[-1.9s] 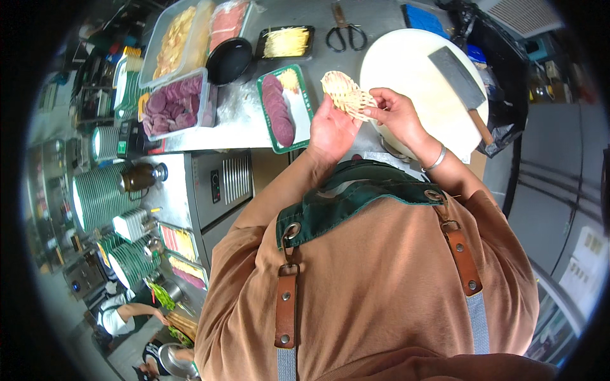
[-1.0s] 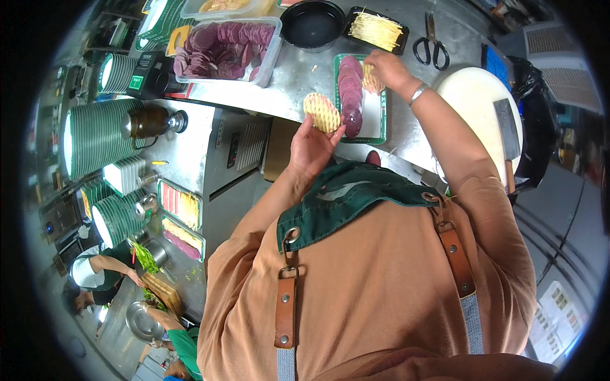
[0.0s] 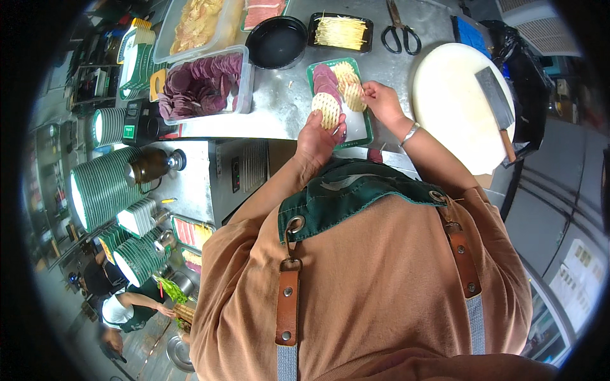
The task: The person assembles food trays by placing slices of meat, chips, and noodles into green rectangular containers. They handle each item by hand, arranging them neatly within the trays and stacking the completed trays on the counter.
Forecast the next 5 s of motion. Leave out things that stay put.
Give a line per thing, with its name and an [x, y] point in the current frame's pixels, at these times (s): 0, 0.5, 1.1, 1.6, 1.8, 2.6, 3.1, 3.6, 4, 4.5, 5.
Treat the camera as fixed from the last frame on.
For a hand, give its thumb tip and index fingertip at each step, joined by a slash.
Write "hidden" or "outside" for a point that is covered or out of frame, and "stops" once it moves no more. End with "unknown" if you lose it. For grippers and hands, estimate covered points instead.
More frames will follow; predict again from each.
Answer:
stack of waffle chips: [326, 110] [343, 107] [352, 105] [354, 106] [355, 107] [355, 107] [355, 107] [355, 107] [355, 107] [355, 107] hidden
handful of waffle chips: hidden hidden hidden hidden hidden hidden [186, 24] [174, 33] [269, 38] [298, 98] [298, 120]
waffle chip: hidden hidden hidden hidden hidden hidden hidden hidden [292, 26] [354, 81] [349, 112]
left hand: [318, 110]/[328, 107] [333, 110]/[342, 108] [320, 122]/[327, 119] [386, 93]/[387, 51] [284, 14]/[291, 3] [218, 45]/[220, 28] [189, 30]/[190, 18] [173, 33]/[178, 27] [257, 39]/[271, 27] [293, 99]/[307, 85] [297, 123]/[301, 103]
right hand: [361, 96]/[362, 89] [352, 103]/[352, 96] [361, 102]/[361, 95] [375, 115]/[377, 114] [380, 124]/[379, 122] [389, 162]/[389, 160] [386, 154]/[385, 151] [384, 145]/[383, 143] [330, 52]/[335, 52] [358, 79]/[361, 66] [351, 109]/[348, 99]

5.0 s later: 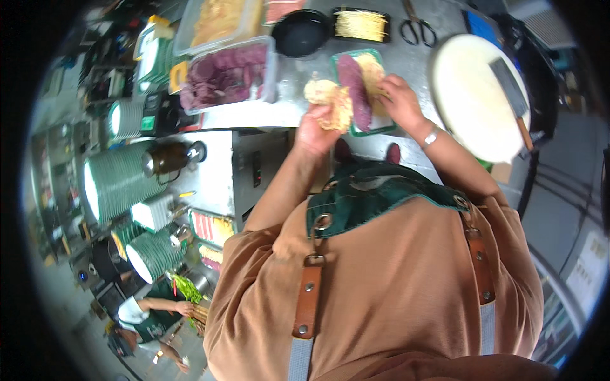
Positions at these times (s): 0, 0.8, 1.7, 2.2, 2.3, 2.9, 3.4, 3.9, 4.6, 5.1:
handful of waffle chips: [330, 103] [330, 86] [339, 86] [296, 58] [266, 39] hidden hidden hidden hidden hidden
left hand: [329, 105]/[332, 87] [331, 84]/[329, 70] [330, 82]/[339, 74] [286, 60]/[293, 48] [257, 42]/[266, 30] [216, 8]/[231, 0] [249, 131]/[253, 129] [313, 180]/[315, 183] [346, 136]/[338, 121] [357, 129]/[353, 122]
right hand: [380, 97]/[378, 86] [345, 81]/[335, 70] [397, 112]/[398, 105] [402, 110]/[403, 104] [409, 111]/[410, 108] [421, 114]/[420, 110] [412, 90]/[410, 86] [450, 129]/[446, 125] [408, 124]/[402, 107] [406, 126]/[399, 109]

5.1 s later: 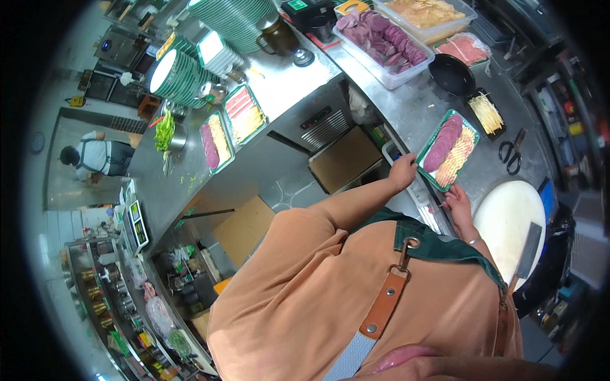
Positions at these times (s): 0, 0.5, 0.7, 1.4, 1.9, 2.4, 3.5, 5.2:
green tray of purple slices and waffle chips: [448, 150] [440, 161] [429, 167] [251, 159] [206, 146] [210, 142] [217, 138] [217, 138]
green-rimmed white tray: hidden hidden hidden [213, 47] [213, 47] [213, 47] [213, 47] [265, 42]
waffle chip: [445, 174] [438, 188] [429, 196] [266, 178] [219, 153] [220, 149] hidden hidden
left hand: [415, 166]/[416, 160] [409, 182]/[415, 175] [398, 190]/[404, 182] [253, 195]/[253, 186] [218, 176]/[218, 173] [219, 173]/[220, 170] [207, 75]/[205, 71] [234, 74]/[239, 69]
right hand: [447, 198]/[452, 184] [447, 205]/[451, 194] [450, 209]/[455, 198] [460, 209]/[461, 199] [434, 204]/[435, 196] [419, 207]/[420, 197] [420, 220]/[425, 213] [408, 214]/[407, 210]

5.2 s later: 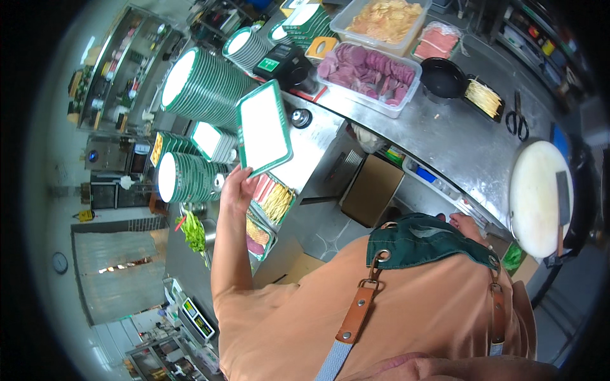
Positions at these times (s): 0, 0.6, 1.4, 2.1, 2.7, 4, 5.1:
green-rimmed white tray: [263, 129] [366, 29] [462, 145] [472, 155] [479, 153] stops
stack of pink meat slices: hidden [429, 53] [429, 53] [429, 53] [429, 53] [442, 64] [481, 134]
left hand: [247, 169]/[248, 161] [341, 14]/[337, 20] [423, 166]/[426, 159] [445, 167]/[449, 158] [443, 102]/[448, 98] [429, 59]/[429, 51] [481, 127]/[481, 119]
right hand: [453, 224]/[450, 220] [467, 249]/[468, 239] [498, 224]/[496, 220] [501, 206]/[498, 203] [485, 123]/[491, 119] [489, 160]/[491, 150] [509, 170]/[509, 167]

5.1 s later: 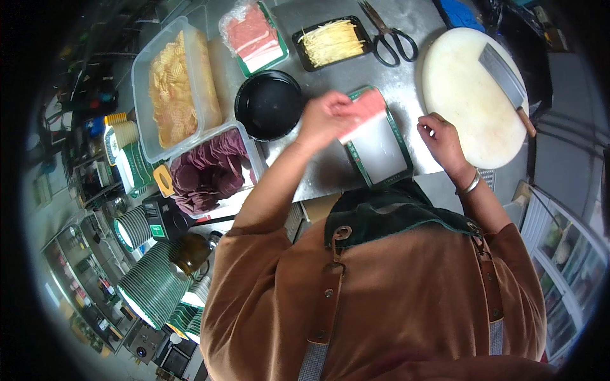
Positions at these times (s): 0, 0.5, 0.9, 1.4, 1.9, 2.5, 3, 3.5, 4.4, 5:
stack of pink meat slices: [360, 113] [373, 137] [373, 134] [375, 137] [375, 144] [372, 143] [376, 146] [375, 146] [378, 147] [378, 160]
pink meat slice: hidden hidden [374, 149] [356, 104] stops
pink meat slice: hidden hidden hidden hidden hidden [373, 155] [361, 123] [364, 123] [357, 113] [359, 115]
left hand: [354, 116]/[348, 102] [359, 153]/[355, 144] [359, 153]/[355, 149] [340, 110]/[333, 108] [365, 157]/[361, 144] [365, 159]/[359, 157] [347, 127]/[342, 125] [366, 159]/[359, 150] [345, 120]/[340, 115] [364, 166]/[364, 155]
right hand: [421, 129]/[419, 124] [395, 147]/[389, 142] [396, 148]/[392, 147] [373, 92]/[369, 82] [395, 146]/[389, 138] [394, 149]/[387, 145] [381, 112]/[372, 101] [394, 148]/[383, 142] [378, 107]/[371, 98] [393, 157]/[386, 152]

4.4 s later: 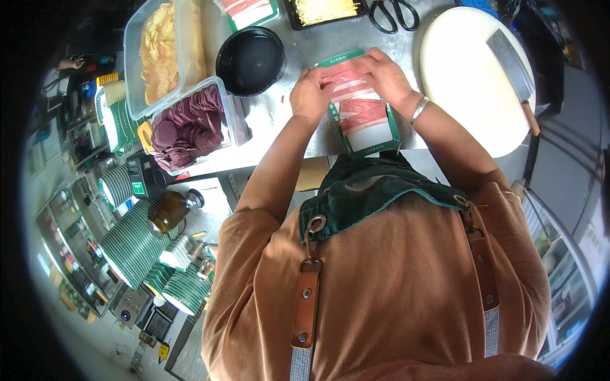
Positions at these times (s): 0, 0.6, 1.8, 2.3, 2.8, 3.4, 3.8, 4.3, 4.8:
stack of pink meat slices: [363, 114] [363, 128] [363, 122] [363, 123] [365, 131] stops
pink meat slice: hidden [360, 119] [355, 96] [350, 90] stops
left hand: [331, 83]/[326, 78] [347, 133]/[348, 122] [343, 106]/[337, 101] [351, 132]/[349, 123] [352, 139]/[349, 132] [356, 136]/[352, 126] [345, 124]/[343, 112] [349, 123]/[349, 111] [351, 125]/[350, 121]
right hand: [367, 73]/[361, 62] [380, 127]/[372, 120] [380, 100]/[370, 87] [382, 124]/[377, 117] [382, 135]/[380, 128] [381, 134]/[374, 128] [391, 123]/[379, 111] [389, 124]/[377, 111] [383, 111]/[382, 103]

